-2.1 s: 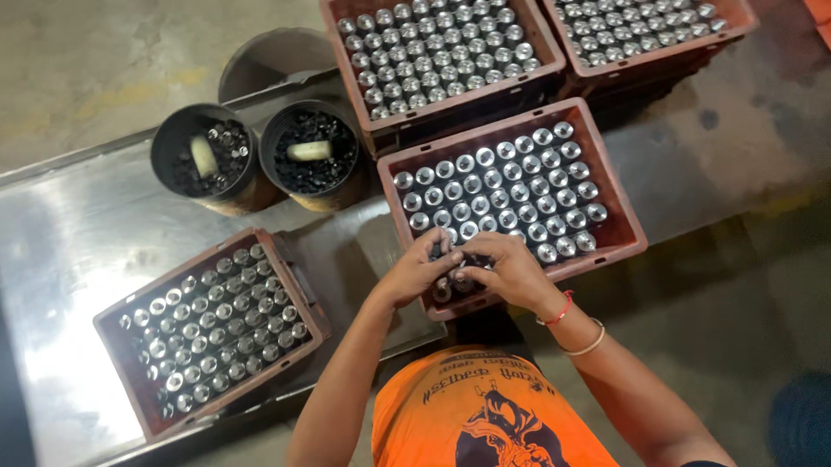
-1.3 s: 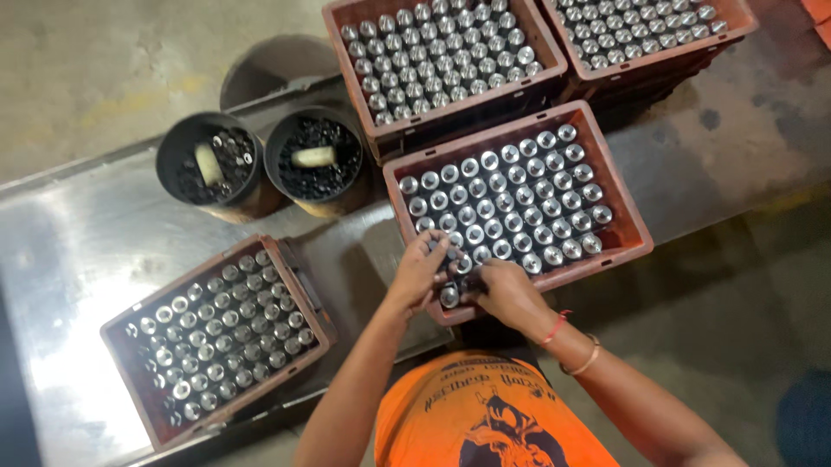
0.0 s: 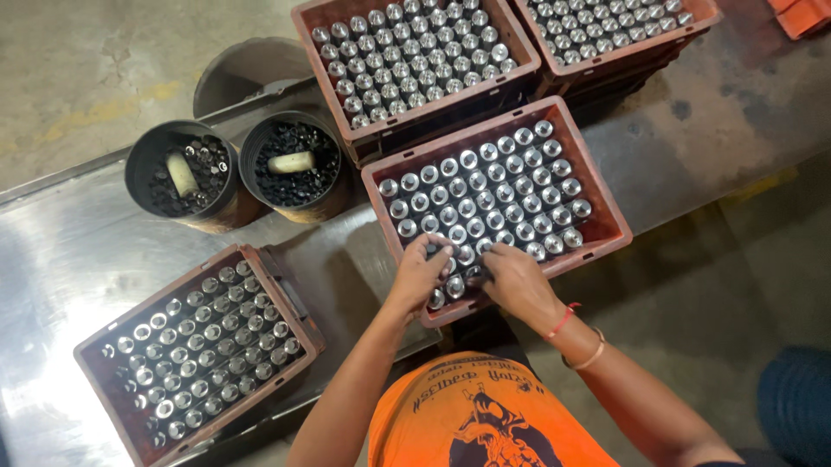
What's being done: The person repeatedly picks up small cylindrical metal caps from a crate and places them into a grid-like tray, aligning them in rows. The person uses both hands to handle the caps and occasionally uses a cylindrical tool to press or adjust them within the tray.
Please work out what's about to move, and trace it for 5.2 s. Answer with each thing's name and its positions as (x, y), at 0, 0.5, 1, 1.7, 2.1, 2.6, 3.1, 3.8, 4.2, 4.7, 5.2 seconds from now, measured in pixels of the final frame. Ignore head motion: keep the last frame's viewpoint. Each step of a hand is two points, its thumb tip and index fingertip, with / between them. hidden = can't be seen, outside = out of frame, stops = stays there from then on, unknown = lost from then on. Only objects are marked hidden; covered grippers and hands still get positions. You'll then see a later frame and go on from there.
left hand: (452, 248)/(450, 245) (452, 244)/(467, 247) (460, 250)/(466, 253) (509, 244)/(504, 257) (473, 234)/(486, 238) (515, 250)/(516, 237) (488, 227)/(493, 220) (516, 234)/(512, 263) (557, 240)/(539, 267) (514, 243)/(517, 247) (558, 224)/(552, 200)
right hand: (478, 277)/(480, 261) (512, 270)/(510, 259) (501, 272)/(505, 275) (522, 261)/(523, 249) (524, 259)/(523, 262) (512, 263)/(510, 239) (536, 257)/(547, 251) (532, 255)/(535, 237) (562, 256)/(563, 237) (545, 246)/(557, 237) (570, 237)/(567, 223)

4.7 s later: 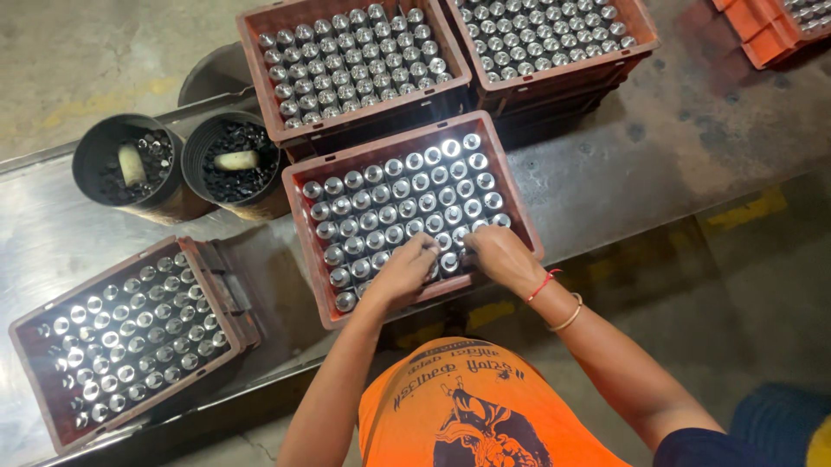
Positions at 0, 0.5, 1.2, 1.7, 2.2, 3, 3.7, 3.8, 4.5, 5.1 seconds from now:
cream cylindrical pressing tool: (236, 161) (236, 161) (236, 161) (239, 157) (241, 152) (355, 276) (337, 239) (333, 252) (316, 205) (336, 165)
left hand: (431, 253)/(436, 256) (468, 236)/(471, 212) (283, 177)/(296, 184) (234, 144)/(231, 137) (238, 151)/(211, 137) (290, 271)/(298, 249) (301, 269)/(319, 257) (302, 270)/(319, 261) (308, 271)/(320, 262) (315, 274)/(323, 268)
right hand: (461, 257)/(472, 249) (473, 249)/(471, 236) (491, 255)/(503, 251) (485, 249)/(498, 251) (452, 241)/(467, 216) (354, 292)/(330, 258) (332, 264)/(309, 229) (325, 260)/(302, 230) (308, 206)/(277, 177) (328, 174)/(307, 136)

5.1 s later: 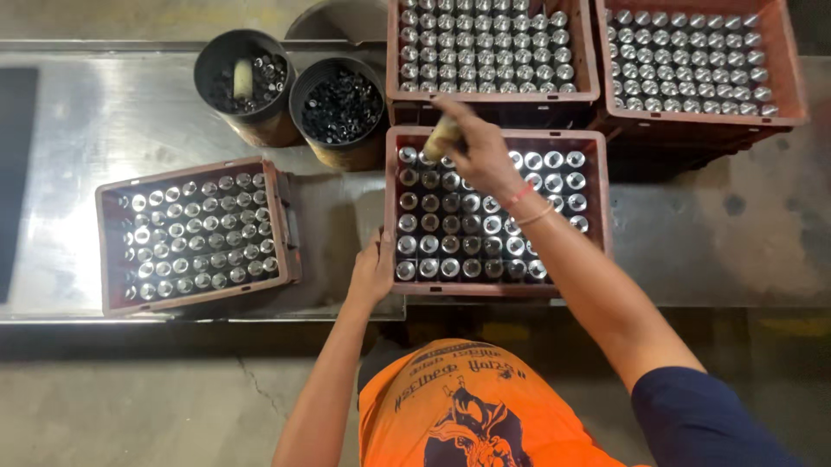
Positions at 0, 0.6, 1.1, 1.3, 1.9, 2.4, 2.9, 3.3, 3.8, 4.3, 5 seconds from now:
cream cylindrical pressing tool: (441, 137) (447, 188) (443, 228) (433, 257) (458, 232) (462, 182) (483, 120) (482, 142) (490, 182) (504, 206) (506, 261)
right hand: (439, 143)/(437, 100) (443, 200)/(447, 158) (442, 242)/(437, 201) (437, 262)/(425, 231) (460, 235)/(448, 205) (463, 186)/(459, 143) (471, 134)/(485, 90) (485, 146)/(491, 104) (488, 188)/(494, 147) (496, 222)/(502, 186) (504, 273)/(504, 245)

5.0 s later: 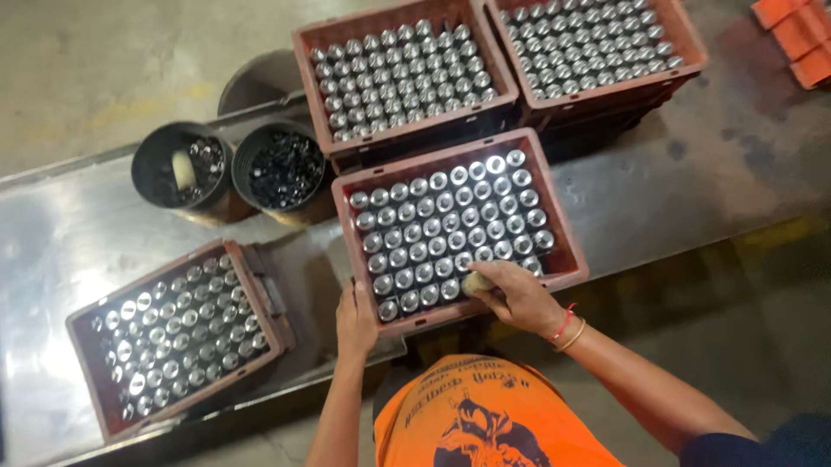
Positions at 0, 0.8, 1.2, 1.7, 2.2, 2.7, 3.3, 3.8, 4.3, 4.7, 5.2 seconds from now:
cream cylindrical pressing tool: (476, 283) (458, 218) (450, 177) (468, 169) (483, 211) (529, 224) (553, 259) (537, 219) (508, 192) (521, 145) (536, 153)
right hand: (480, 291)/(472, 266) (462, 218)/(461, 184) (454, 184)/(447, 146) (468, 178)/(461, 144) (492, 202)/(498, 163) (516, 236)/(517, 211) (537, 274)/(542, 250) (532, 227)/(543, 194) (510, 193)/(515, 156) (510, 158)/(512, 134) (530, 156)/(546, 129)

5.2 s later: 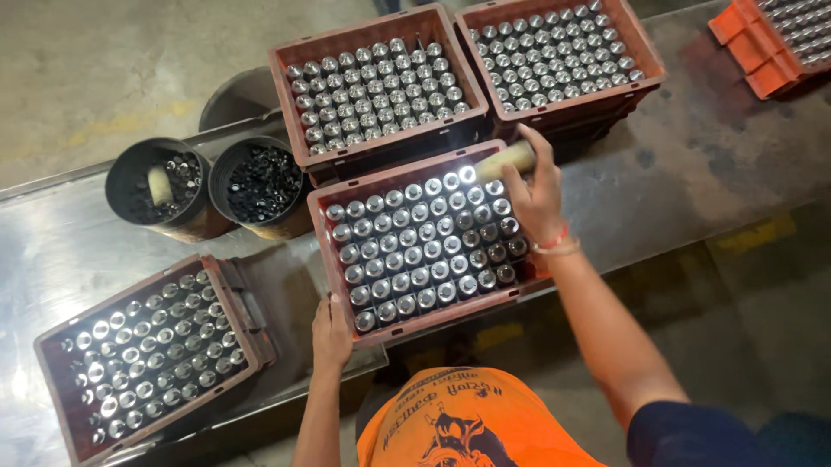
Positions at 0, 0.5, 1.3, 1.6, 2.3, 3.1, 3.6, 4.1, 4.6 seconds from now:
cream cylindrical pressing tool: (504, 162) (507, 208) (513, 272) (522, 246) (514, 181) (421, 212) (247, 188) stops
left hand: (335, 296)/(339, 293) (337, 298)/(342, 298) (335, 300)/(338, 299) (332, 298)/(338, 295) (333, 295)/(336, 286) (332, 297)/(333, 287) (338, 298)/(335, 284) (356, 257)/(335, 240) (335, 253)/(327, 247)
right hand: (498, 166)/(511, 139) (508, 215)/(517, 185) (526, 271)/(530, 243) (532, 246)/(541, 219) (511, 183)/(524, 148) (417, 218)/(420, 189) (265, 204)/(264, 189) (398, 239)/(413, 232) (414, 231)/(423, 222)

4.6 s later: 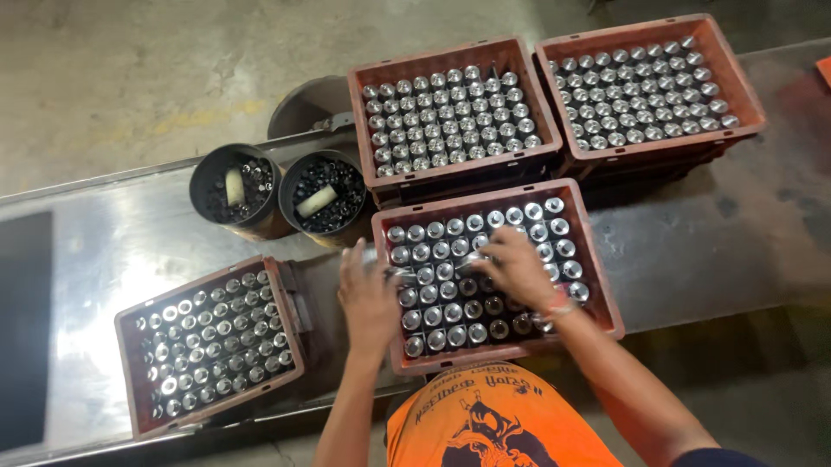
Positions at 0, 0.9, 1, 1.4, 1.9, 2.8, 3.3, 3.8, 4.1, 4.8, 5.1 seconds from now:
shiny metal cylinder: hidden hidden hidden hidden hidden hidden hidden (453, 226) (474, 224) (516, 200) (483, 222)
shiny metal cylinder: hidden hidden hidden hidden hidden (416, 233) (416, 233) (416, 233) (416, 233) (414, 234) (399, 235)
shiny metal cylinder: hidden hidden hidden (466, 241) (469, 244) (484, 233) hidden hidden hidden hidden hidden
left hand: (393, 278)/(387, 270) (406, 275)/(402, 259) (405, 276)/(404, 263) (411, 279)/(406, 265) (434, 275)/(419, 271) (432, 276)/(427, 261) (410, 254)/(392, 244) (392, 229)/(390, 228) (410, 260)/(401, 244) (420, 246)/(409, 239) (370, 229)/(389, 232)
right hand: (473, 265)/(483, 256) (456, 262)/(472, 249) (459, 249)/(471, 236) (458, 243)/(474, 237) (461, 254)/(471, 231) (479, 235)/(488, 227) (477, 246)/(496, 226) (457, 239)/(466, 221) (463, 237)/(481, 227) (507, 188)/(499, 181) (478, 225)/(489, 209)

